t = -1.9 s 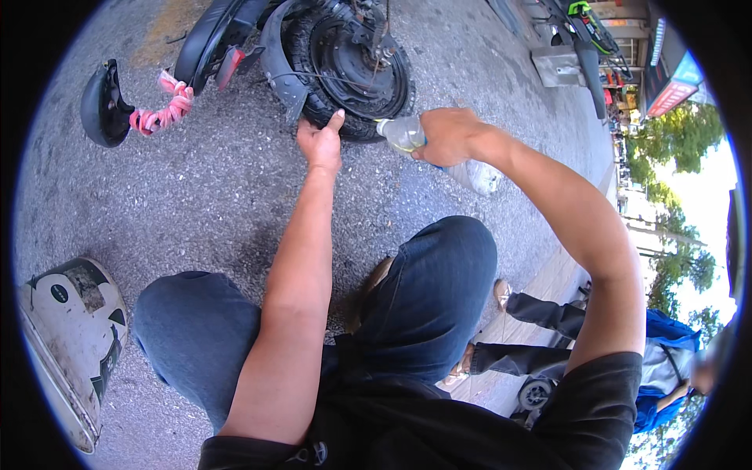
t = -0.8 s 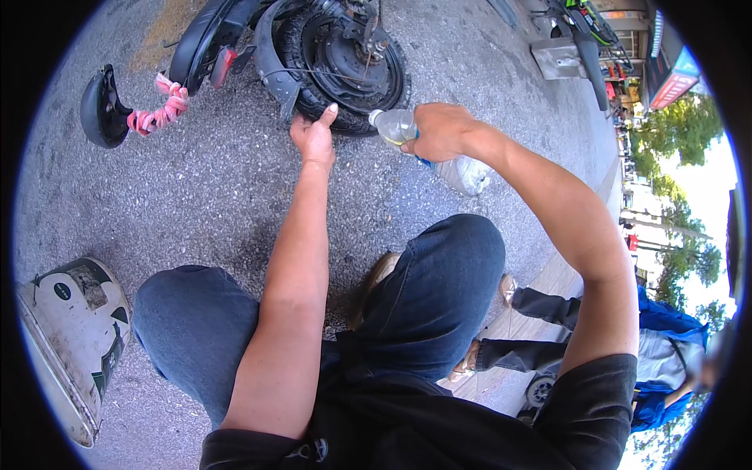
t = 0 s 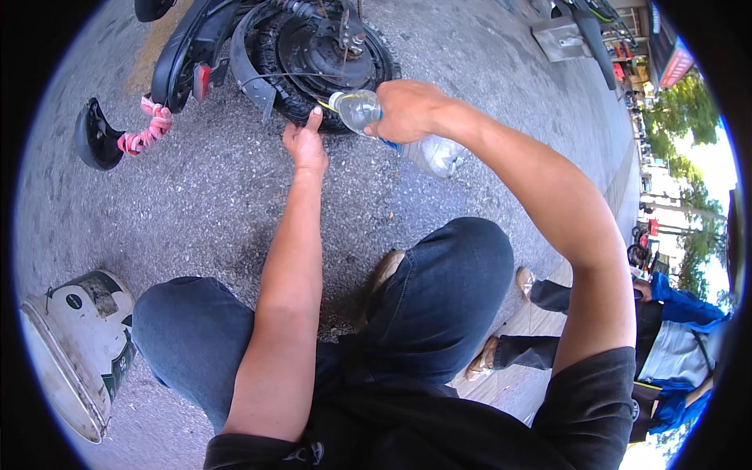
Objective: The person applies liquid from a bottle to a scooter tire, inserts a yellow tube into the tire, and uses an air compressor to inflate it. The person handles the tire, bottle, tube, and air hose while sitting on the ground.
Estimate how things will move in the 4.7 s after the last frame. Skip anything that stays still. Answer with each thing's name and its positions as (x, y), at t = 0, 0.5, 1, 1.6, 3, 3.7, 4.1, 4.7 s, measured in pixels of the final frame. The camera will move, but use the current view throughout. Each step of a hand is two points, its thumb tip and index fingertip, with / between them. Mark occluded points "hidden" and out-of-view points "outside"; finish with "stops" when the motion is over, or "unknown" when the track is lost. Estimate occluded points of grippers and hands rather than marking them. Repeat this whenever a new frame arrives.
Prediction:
clear plastic bottle with blue label: (399, 130) (437, 174) (440, 193) (415, 184) stops
thin yellow tube-like tool: (324, 105) (324, 105) (324, 105) (324, 105) (348, 112) (318, 97) (310, 97) (304, 96)
left hand: (318, 109)/(308, 105) (305, 101)/(294, 98) (312, 107)/(297, 102) (320, 108)/(307, 104) (319, 108)/(306, 101) (302, 101)/(293, 100) stops
right hand: (371, 132)/(391, 120) (425, 179)/(440, 164) (424, 201)/(444, 199) (332, 121)/(318, 98) (379, 124)/(391, 116) (341, 117)/(327, 109) (341, 115)/(328, 109) (334, 109)/(321, 103)

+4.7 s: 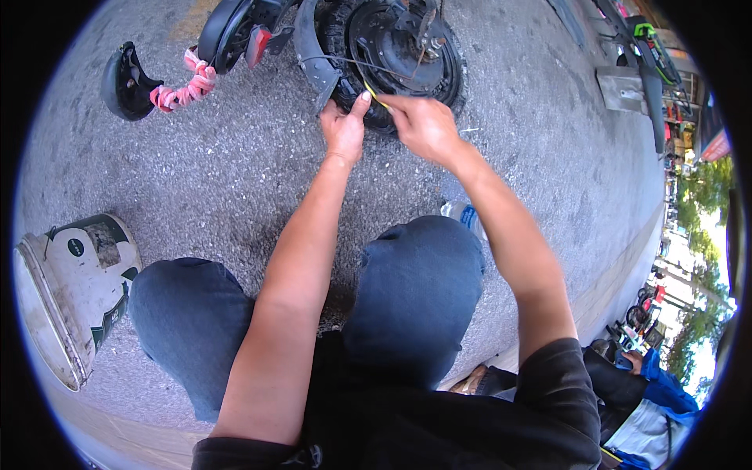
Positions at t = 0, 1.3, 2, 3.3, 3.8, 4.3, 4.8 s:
thin yellow tube-like tool: (378, 101) (371, 97) (374, 97) (384, 106) (363, 88) (354, 87) (372, 99)
left hand: (367, 95)/(354, 86) (374, 103)/(360, 94) (378, 107)/(362, 94) (374, 105)/(361, 93) (362, 94)/(359, 94) (348, 79)/(345, 78) (360, 77)/(345, 73)
right hand: (395, 111)/(382, 100) (379, 103)/(375, 95) (380, 111)/(377, 96) (392, 110)/(381, 102) (374, 95)/(368, 85) (384, 97)/(374, 90) (383, 99)/(374, 94)

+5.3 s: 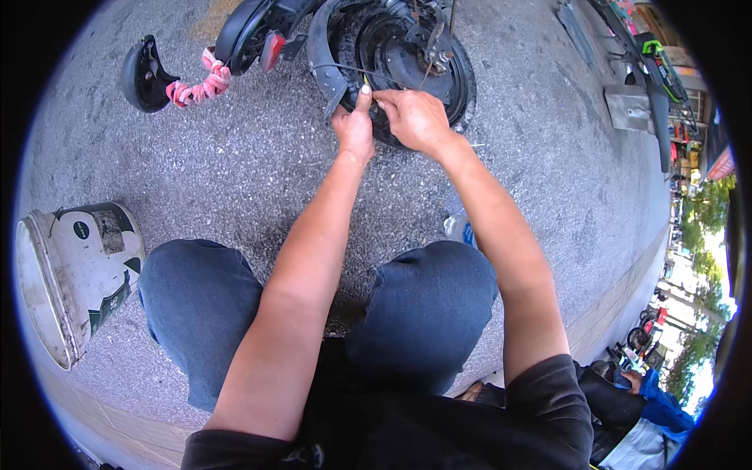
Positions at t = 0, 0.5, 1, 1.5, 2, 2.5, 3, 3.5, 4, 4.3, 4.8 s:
thin yellow tube-like tool: (369, 87) (399, 121) (383, 107) (386, 109) (365, 78) (386, 108) (397, 119) (387, 112) (389, 112) (393, 117) (382, 104)
left hand: (369, 87)/(350, 81) (368, 88)/(351, 81) (361, 85)/(347, 78) (361, 83)/(348, 76) (362, 85)/(355, 82) (361, 82)/(354, 79) (363, 83)/(349, 79) (355, 80)/(353, 79) (356, 83)/(347, 83) stops
right hand: (397, 114)/(388, 109) (405, 127)/(394, 118) (399, 117)/(389, 109) (405, 124)/(394, 115) (382, 98)/(378, 100) (397, 115)/(390, 108) (404, 122)/(396, 115) stops

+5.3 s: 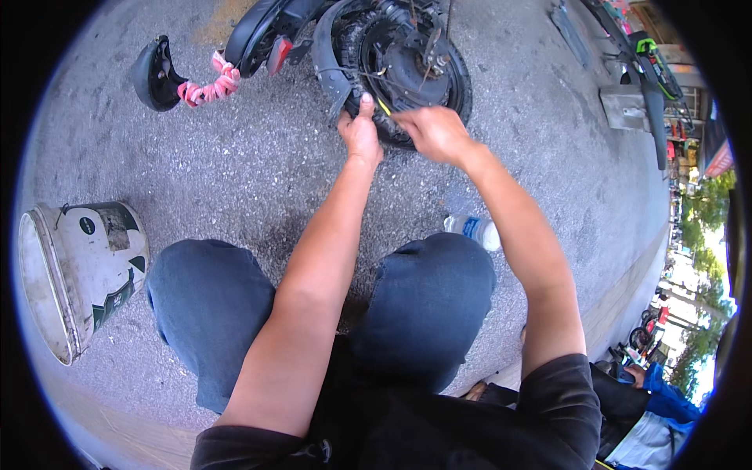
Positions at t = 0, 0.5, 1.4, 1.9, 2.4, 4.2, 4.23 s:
thin yellow tube-like tool: (390, 114) (395, 119) (397, 122) (374, 96) (378, 98) (385, 109) (381, 105)

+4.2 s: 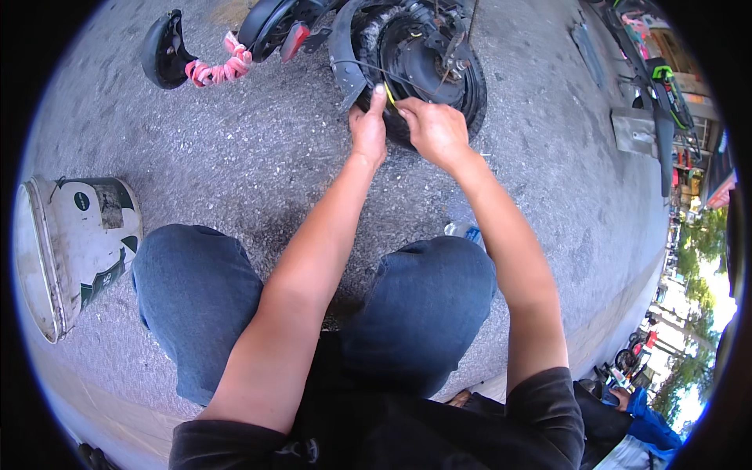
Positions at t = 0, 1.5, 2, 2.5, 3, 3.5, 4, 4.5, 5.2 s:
clear plastic bottle with blue label: (469, 234) (469, 234) (469, 234) (469, 234) (469, 234) (469, 234) (469, 234) (469, 234) (498, 227)
thin yellow tube-like tool: (394, 103) (385, 86) (392, 96) (421, 130) (385, 82) (421, 133) (432, 141) (417, 226) (410, 236)
left hand: (379, 87)/(369, 83) (382, 94)/(381, 94) (372, 77)/(359, 76) (376, 78)/(361, 74) (375, 91)/(372, 93) (368, 77)/(366, 77) (380, 81)/(357, 73) (379, 80)/(360, 72) (401, 116)/(390, 102)
right hand: (407, 112)/(403, 109) (396, 93)/(391, 88) (412, 114)/(403, 107) (424, 133)/(414, 124) (394, 98)/(389, 93) (443, 144)/(427, 134) (456, 161)/(439, 150) (420, 240)/(426, 226) (458, 220)/(475, 208)

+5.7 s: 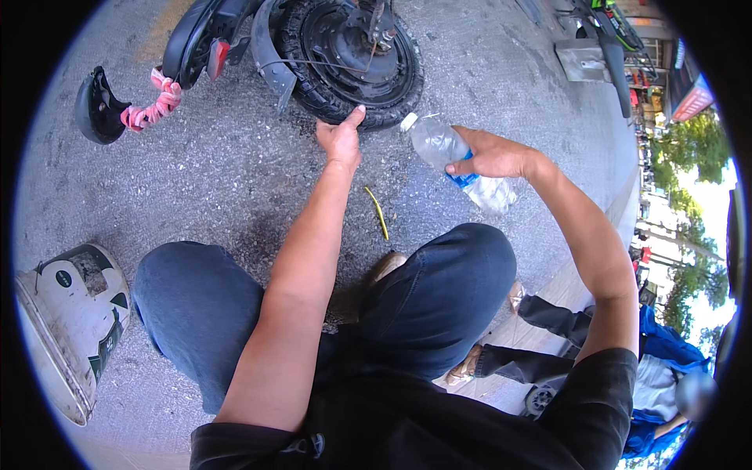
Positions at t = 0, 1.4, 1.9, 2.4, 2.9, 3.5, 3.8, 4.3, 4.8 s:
clear plastic bottle with blue label: (461, 164) (428, 123) (423, 119) (419, 118) (429, 121) (424, 119) (421, 116) (410, 114) (432, 117)
left hand: (364, 108)/(341, 95) (344, 100)/(322, 87) (349, 102)/(329, 93) (351, 102)/(331, 94) (335, 95)/(322, 93) (328, 86)/(309, 81) (353, 103)/(335, 91) (351, 104)/(335, 92) (319, 85)/(305, 79)
right hand: (446, 167)/(443, 136) (440, 142)/(436, 110) (440, 133)/(430, 102) (433, 133)/(425, 101) (440, 136)/(431, 107) (437, 131)/(429, 108) (434, 128)/(426, 105) (421, 124)/(413, 100) (445, 131)/(437, 107)

